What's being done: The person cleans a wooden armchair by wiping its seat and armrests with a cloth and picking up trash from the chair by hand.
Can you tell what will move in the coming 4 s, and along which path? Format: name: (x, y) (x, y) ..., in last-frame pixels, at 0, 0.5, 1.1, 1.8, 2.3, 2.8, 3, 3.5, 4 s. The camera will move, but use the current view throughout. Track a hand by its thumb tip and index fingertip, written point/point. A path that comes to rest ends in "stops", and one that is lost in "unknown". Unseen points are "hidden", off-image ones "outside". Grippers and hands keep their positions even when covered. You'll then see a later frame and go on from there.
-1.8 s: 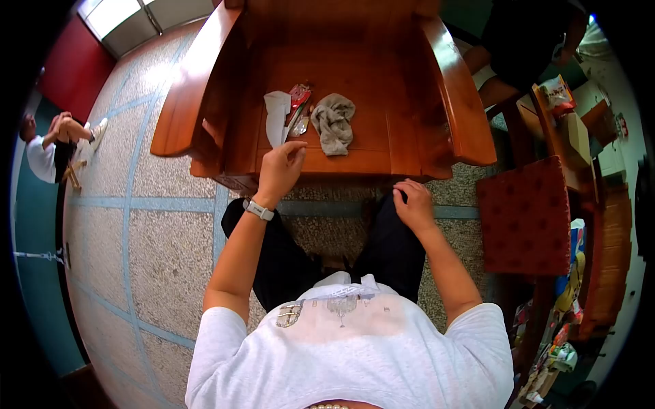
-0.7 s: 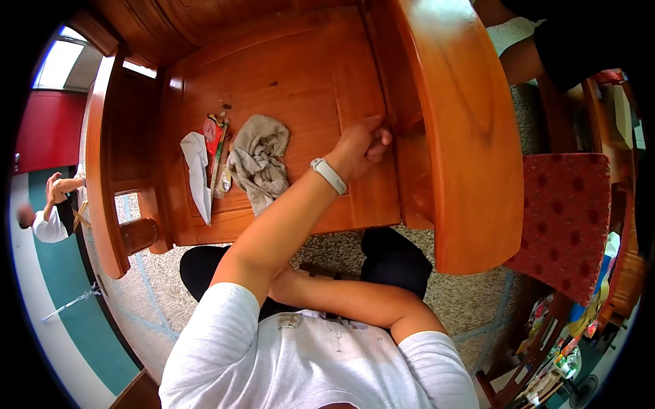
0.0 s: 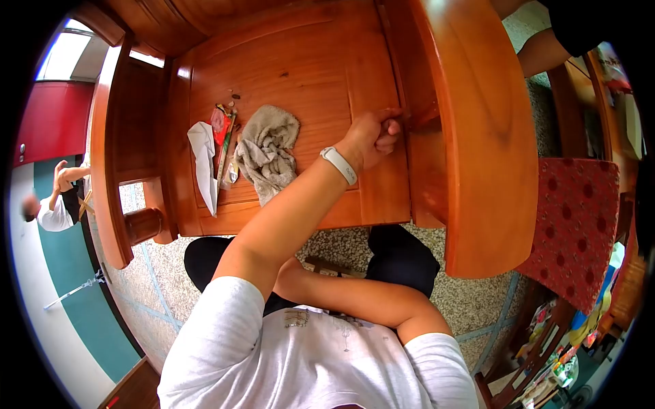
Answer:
gray cleaning cloth: (266, 149) (266, 149) (266, 149) (266, 149) (266, 149) (287, 150) (338, 109) (376, 87) (350, 151)
left hand: (389, 111)/(403, 115) (400, 112)/(399, 111) (402, 206)/(401, 197) (404, 214)/(404, 208) (331, 177)/(330, 166) (279, 148)/(269, 130) (328, 108)/(317, 85) (369, 104)/(372, 74) (332, 150)/(351, 144)
right hand: (256, 262)/(250, 255) (265, 268)/(261, 261) (253, 271)/(248, 262) (259, 282)/(248, 274) (264, 275)/(255, 266) (274, 278)/(275, 274) (275, 278)/(277, 273) (280, 277)/(277, 269) (283, 275)/(281, 267)

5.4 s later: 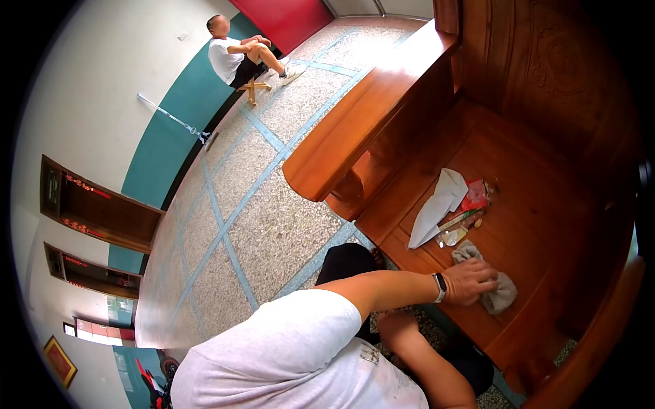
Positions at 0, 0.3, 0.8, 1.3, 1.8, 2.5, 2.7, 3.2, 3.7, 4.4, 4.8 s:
gray cleaning cloth: (491, 284) (491, 284) (492, 285) (492, 286) (492, 286) (491, 286) (491, 286) (494, 289) (491, 297) (418, 377) (410, 365)
left hand: (477, 290)/(494, 285) (478, 290)/(493, 284) (478, 290)/(494, 285) (477, 290)/(495, 285) (477, 290)/(494, 285) (477, 291)/(494, 285) (477, 291)/(494, 285) (476, 292)/(493, 287) (476, 296)/(496, 291) (392, 375)/(414, 361) (377, 368)/(397, 359)
right hand: (388, 329)/(388, 323) (387, 318)/(385, 304) (387, 319)/(387, 305) (387, 330)/(386, 307) (386, 329)/(385, 306) (386, 325)/(386, 312) (385, 327)/(385, 310) (385, 325)/(387, 322) (378, 367)/(384, 358) (415, 391)/(439, 363) (427, 364)/(433, 349)

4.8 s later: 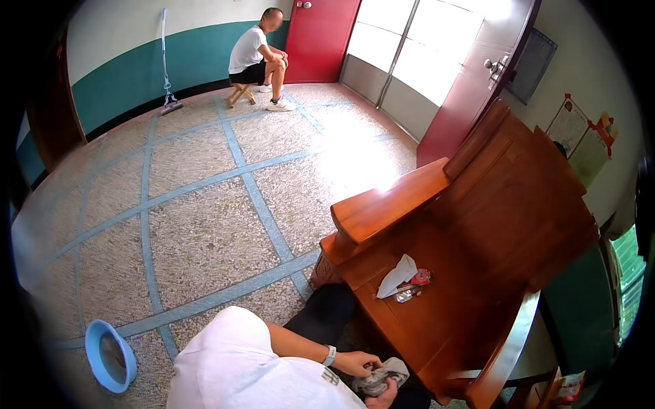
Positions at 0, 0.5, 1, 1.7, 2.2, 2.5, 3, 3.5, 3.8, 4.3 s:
gray cleaning cloth: (382, 376) (442, 357) stops
left hand: (370, 375)/(379, 369) (355, 298)/(350, 296) (352, 293)/(349, 292) (354, 295)/(350, 294) stops
right hand: (388, 378)/(386, 370) (437, 364)/(451, 366) (436, 362)/(446, 364) (439, 362)/(450, 366) stops

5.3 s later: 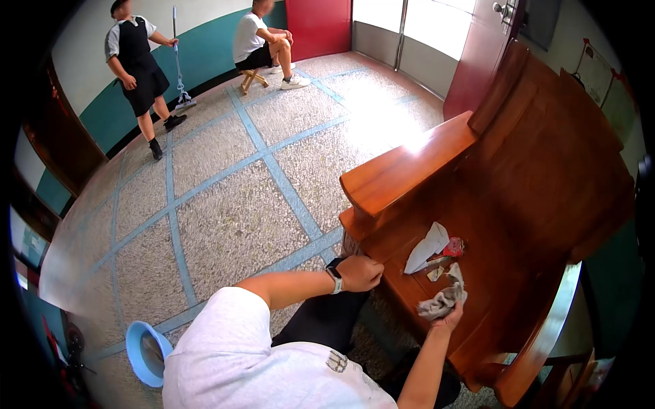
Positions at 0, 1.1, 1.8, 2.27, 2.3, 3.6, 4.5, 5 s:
gray cleaning cloth: (443, 298) (457, 315) (485, 338) (506, 274) (501, 268) (491, 217) (507, 233) (511, 240)
left hand: (379, 275)/(374, 274) (427, 264)/(426, 265) (467, 273)/(468, 276) (465, 264)/(466, 267) (464, 262)/(465, 265) (463, 269)/(464, 269) (459, 269)/(462, 268) (457, 268)/(459, 268)
right hand: (459, 296)/(454, 288) (449, 314)/(462, 321) (476, 339)/(490, 342) (498, 276)/(509, 276) (494, 272)/(505, 272) (489, 224)/(494, 215) (487, 213)/(487, 209) (497, 221)/(497, 222)

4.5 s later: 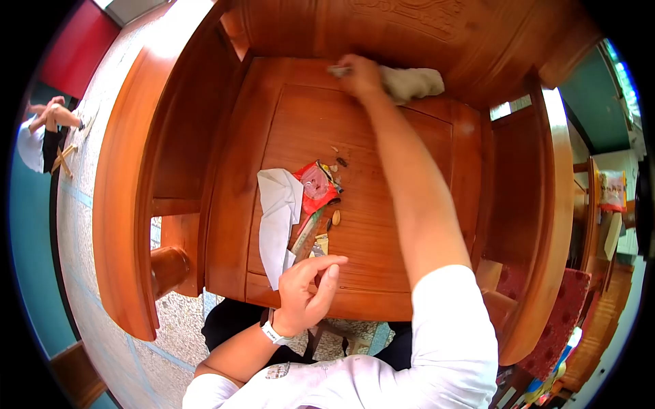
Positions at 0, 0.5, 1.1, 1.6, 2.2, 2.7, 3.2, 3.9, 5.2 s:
gray cleaning cloth: (401, 83) (416, 89) (460, 120) (463, 124) (456, 135) (376, 147) (403, 142) (375, 95) (439, 123)
left hand: (335, 269)/(340, 261) (334, 254)/(339, 248) (344, 271)/(349, 264) unknown
right hand: (343, 74)/(339, 68) (370, 76)/(372, 74) (428, 93)/(431, 95) (440, 109)/(444, 101) (451, 111)/(454, 112) (342, 135)/(332, 130) (403, 82)/(404, 77) (308, 72)/(304, 64) (400, 88)/(399, 77)

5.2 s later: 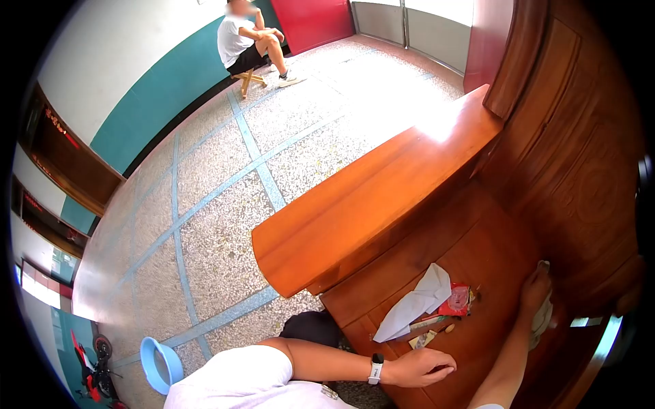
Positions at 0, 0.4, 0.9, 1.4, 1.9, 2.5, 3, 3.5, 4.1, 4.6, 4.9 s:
gray cleaning cloth: (542, 310) (542, 307) (539, 318) (535, 321) (535, 322) (534, 325) (523, 330) (527, 328) (525, 314) (496, 286) (543, 315)
left hand: (450, 371)/(452, 367) (449, 383)/(444, 378) (438, 385)/(426, 381) (431, 386)/(421, 382) (429, 386)/(423, 383) (434, 388)/(428, 386) (436, 388)/(430, 385) (438, 387)/(431, 384) (434, 387)/(425, 385) (437, 383)/(432, 380) (442, 380)/(435, 378)
right hand: (539, 272)/(543, 263) (533, 274)/(536, 267) (533, 278)/(537, 270) (529, 287)/(534, 275) (529, 287)/(534, 275) (526, 291)/(529, 279) (504, 304)/(508, 297) (548, 315)/(551, 307) (530, 307)/(545, 314) (493, 275)/(499, 264) (555, 314)/(561, 296)

